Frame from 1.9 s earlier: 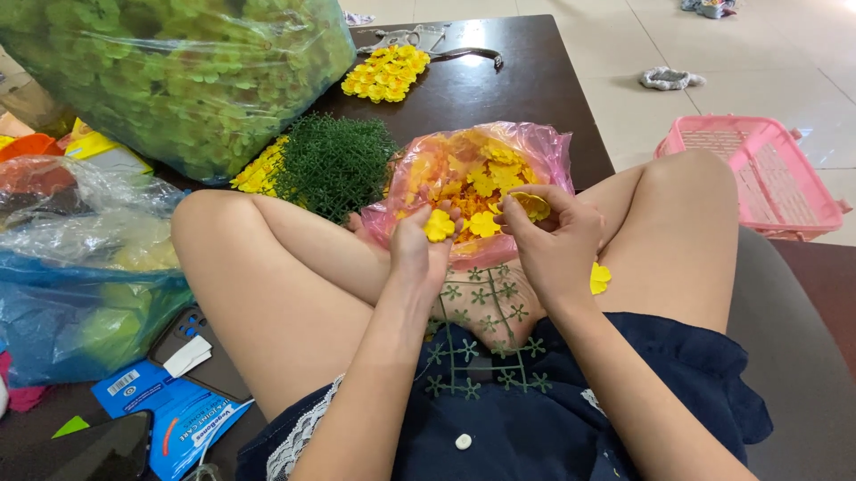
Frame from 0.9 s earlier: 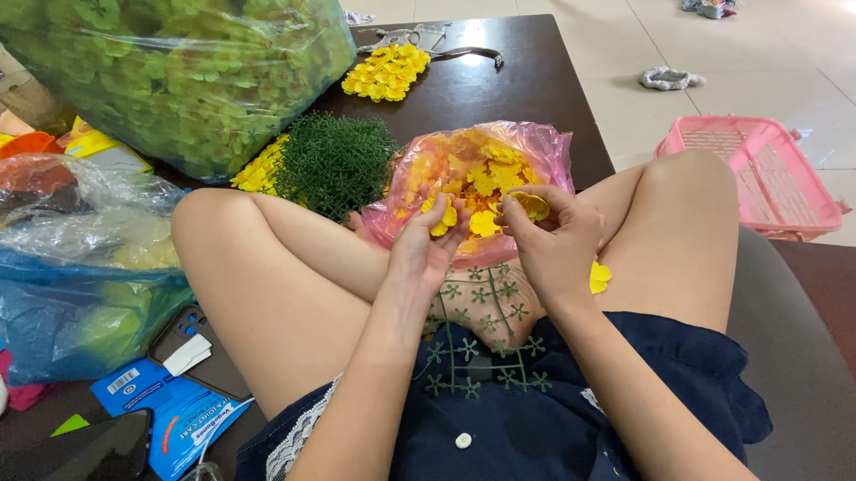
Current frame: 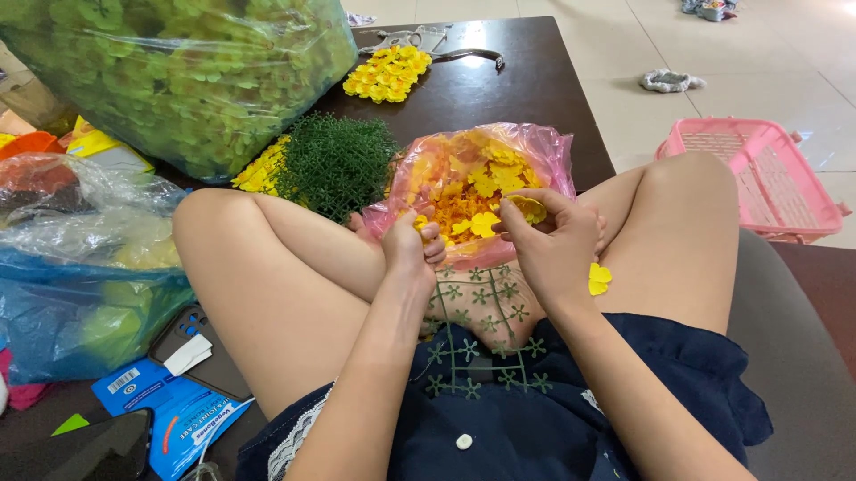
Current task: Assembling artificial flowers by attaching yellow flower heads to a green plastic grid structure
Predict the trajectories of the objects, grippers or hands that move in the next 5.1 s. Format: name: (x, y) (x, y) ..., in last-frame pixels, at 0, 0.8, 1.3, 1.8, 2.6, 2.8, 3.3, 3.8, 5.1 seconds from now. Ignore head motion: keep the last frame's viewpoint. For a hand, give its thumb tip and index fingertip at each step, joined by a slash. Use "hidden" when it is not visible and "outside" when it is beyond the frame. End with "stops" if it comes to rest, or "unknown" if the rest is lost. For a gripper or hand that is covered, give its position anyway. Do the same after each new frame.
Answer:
yellow fabric petals: (421, 224) (432, 233) (438, 239) (440, 237) (451, 231) (444, 232) (429, 235) (436, 231) (402, 225)
left hand: (406, 210)/(425, 211) (425, 194)/(437, 217) (394, 207)/(346, 222) (417, 215)/(425, 220) (435, 199)/(452, 212) (422, 197)/(446, 215) (399, 196)/(435, 218) (444, 195)/(438, 217) (379, 196)/(401, 233)

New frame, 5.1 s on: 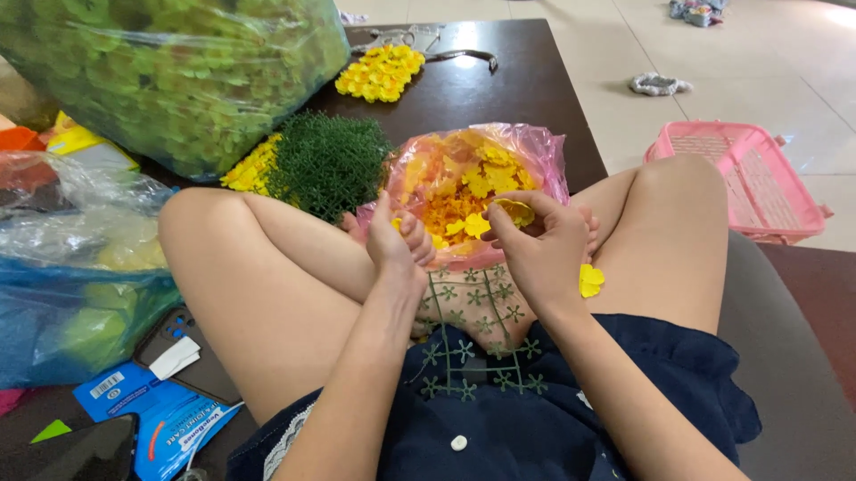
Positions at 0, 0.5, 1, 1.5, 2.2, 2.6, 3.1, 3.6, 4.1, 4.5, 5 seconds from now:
yellow flower head: (515, 212) (500, 214) (485, 221) (498, 218) (509, 211) (521, 209) (537, 202) (528, 199) (513, 205) (514, 205) (527, 202)
yellow fabric petals: (397, 224) (443, 220) (455, 226) (466, 230) (463, 221) (453, 225) (480, 210) (476, 209) (469, 212) (469, 210) (476, 215)
left hand: (374, 194)/(397, 233) (413, 198)/(448, 194) (414, 181)/(483, 200) (408, 175)/(490, 196) (475, 214)/(481, 200) (413, 210)/(432, 207) (462, 202)/(462, 209) (458, 205)/(447, 208) (459, 205)/(458, 216) (462, 206)/(460, 215) (460, 191)/(476, 209)
right hand: (496, 215)/(497, 197) (480, 218)/(484, 197) (453, 241)/(470, 208) (460, 230)/(482, 206) (482, 232)/(500, 199) (481, 226)/(506, 194) (490, 207)/(521, 185) (484, 208)/(513, 179) (467, 225)/(496, 191) (470, 224)/(498, 188) (482, 219)/(513, 184)

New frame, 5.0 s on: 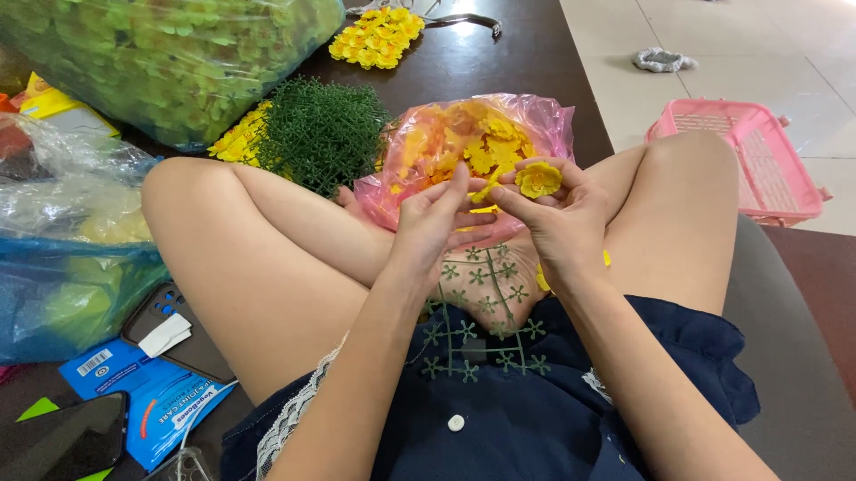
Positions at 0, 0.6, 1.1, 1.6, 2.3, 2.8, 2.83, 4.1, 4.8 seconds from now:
green plastic grid: (481, 313) (481, 313) (481, 313) (481, 313) (481, 313) (481, 313) (481, 313) (478, 313) (488, 296)
yellow flower head: (538, 179) (550, 179) (542, 166) (484, 188) (485, 188) (490, 170) (490, 169) (554, 188) (485, 219)
yellow fabric petals: (483, 192) (432, 190) (467, 172) (468, 168) (479, 167) (487, 165) (487, 165) hidden hidden
left hand: (467, 166)/(481, 187) (440, 179)/(426, 159) (467, 171)/(457, 167) (455, 169)/(453, 166) (464, 172)/(462, 165) (476, 174)/(476, 169) (476, 174)/(477, 169) (505, 245)/(500, 250) (481, 206)/(478, 194)
right hand: (490, 196)/(524, 160) (501, 186)/(533, 156) (535, 160)/(528, 152) (480, 194)/(494, 174) (477, 196)/(486, 178) (490, 184)/(499, 168) (491, 184)/(501, 168) (547, 184)/(549, 173) (490, 231)/(502, 217)

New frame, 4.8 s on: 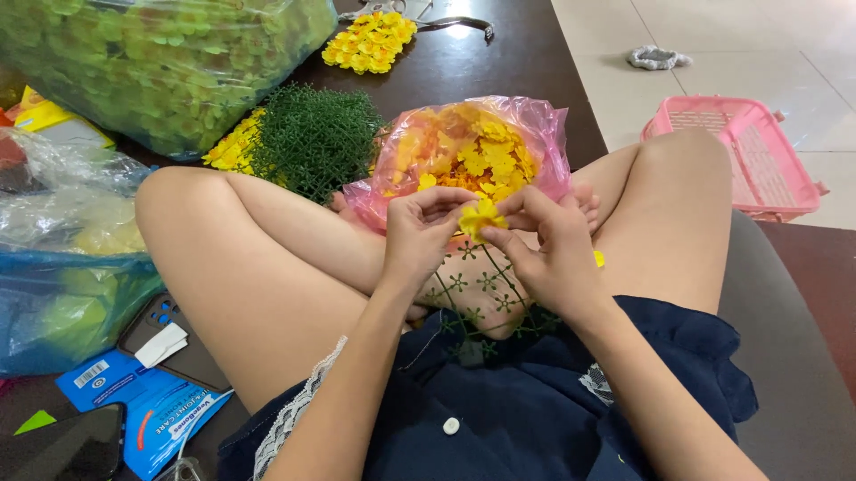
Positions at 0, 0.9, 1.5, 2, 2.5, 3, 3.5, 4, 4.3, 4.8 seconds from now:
yellow flower head: (481, 220) (493, 217) (498, 225) (490, 239) (471, 237) (477, 238) (478, 237) (524, 236) stops
left hand: (478, 207)/(474, 195) (487, 205)/(488, 196) (485, 217)/(488, 215) (475, 231)/(480, 228) (476, 238)/(482, 233) (476, 239)/(484, 234) (472, 238)/(475, 237) (504, 224)/(524, 228) (496, 199)/(490, 186) (477, 165)/(475, 168)
right hand: (486, 232)/(497, 218) (491, 220)/(501, 214) (501, 227)/(511, 222) (488, 187)/(489, 181) (475, 185)/(461, 186) (469, 167)/(471, 158) (503, 137)/(502, 139) (566, 183)/(568, 184) (562, 178)/(558, 185) (550, 184)/(549, 184)

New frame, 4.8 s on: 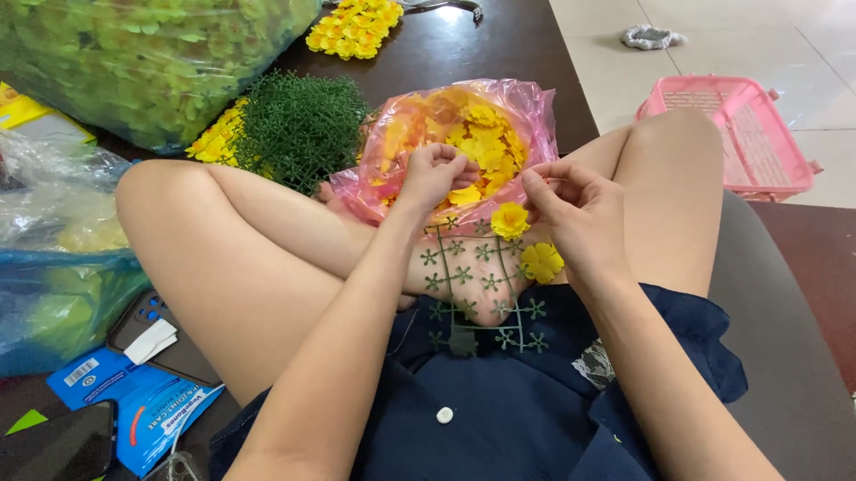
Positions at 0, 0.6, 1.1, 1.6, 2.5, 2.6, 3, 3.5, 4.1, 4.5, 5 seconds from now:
small yellow flower head: hidden (504, 207) (504, 211) (475, 188) (479, 178) (481, 176) (484, 175) (484, 190) (537, 173) (574, 163) (574, 163)
left hand: (461, 154)/(460, 157) (497, 194)/(494, 194) (465, 162)/(460, 157) (443, 185)/(439, 176) (456, 170)/(465, 164) (455, 164)/(463, 160) (470, 173)/(474, 173) (474, 172)/(483, 180) (417, 172)/(421, 177) (452, 175)/(457, 172) (478, 168)/(486, 164)
right hand: (531, 172)/(530, 172) (504, 176)/(502, 175) (512, 176)/(508, 178) (486, 189)/(494, 171) (480, 194)/(495, 182) (480, 190)/(497, 179) (475, 192)/(494, 182) (482, 181)/(501, 166) (547, 161)/(546, 158) (573, 158)/(572, 148) (589, 155)/(583, 152)

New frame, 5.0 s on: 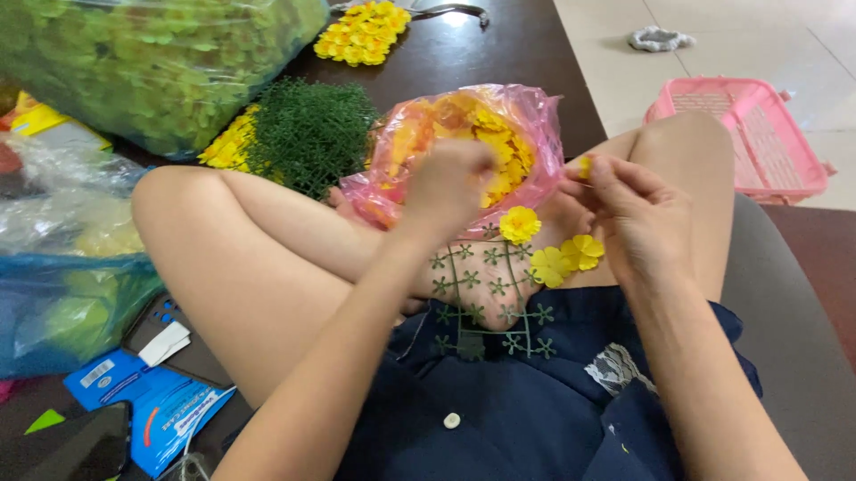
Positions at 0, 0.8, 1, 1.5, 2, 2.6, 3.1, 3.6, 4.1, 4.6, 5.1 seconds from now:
small yellow flower head: (583, 167) (579, 167) (593, 167) (555, 179) (550, 182) (559, 174) (513, 196) (508, 192) (510, 193) (510, 188) (511, 184)
yellow fabric petal: (550, 266) (540, 234) (537, 223) (529, 196) (529, 190) (499, 195) (500, 191) (500, 193) (505, 193) (505, 188) (506, 183)
left hand: (486, 173)/(494, 169) (553, 282)/(564, 277) (556, 280)/(559, 281) (525, 172)/(511, 159) (512, 173)/(503, 165) (491, 190)/(484, 184) (493, 188)/(494, 182) (490, 189)/(501, 186) (485, 189)/(499, 186) (492, 189)/(503, 185) (496, 190)/(504, 179)
right hand: (599, 159)/(593, 156) (598, 158)/(588, 154) (610, 154)/(597, 154) (536, 192)/(554, 171) (513, 208)/(548, 165) (538, 177)/(556, 154) (505, 208)/(514, 188) (507, 208)/(516, 190) (499, 204)/(517, 196) (490, 200)/(512, 186) (488, 201)/(517, 187)

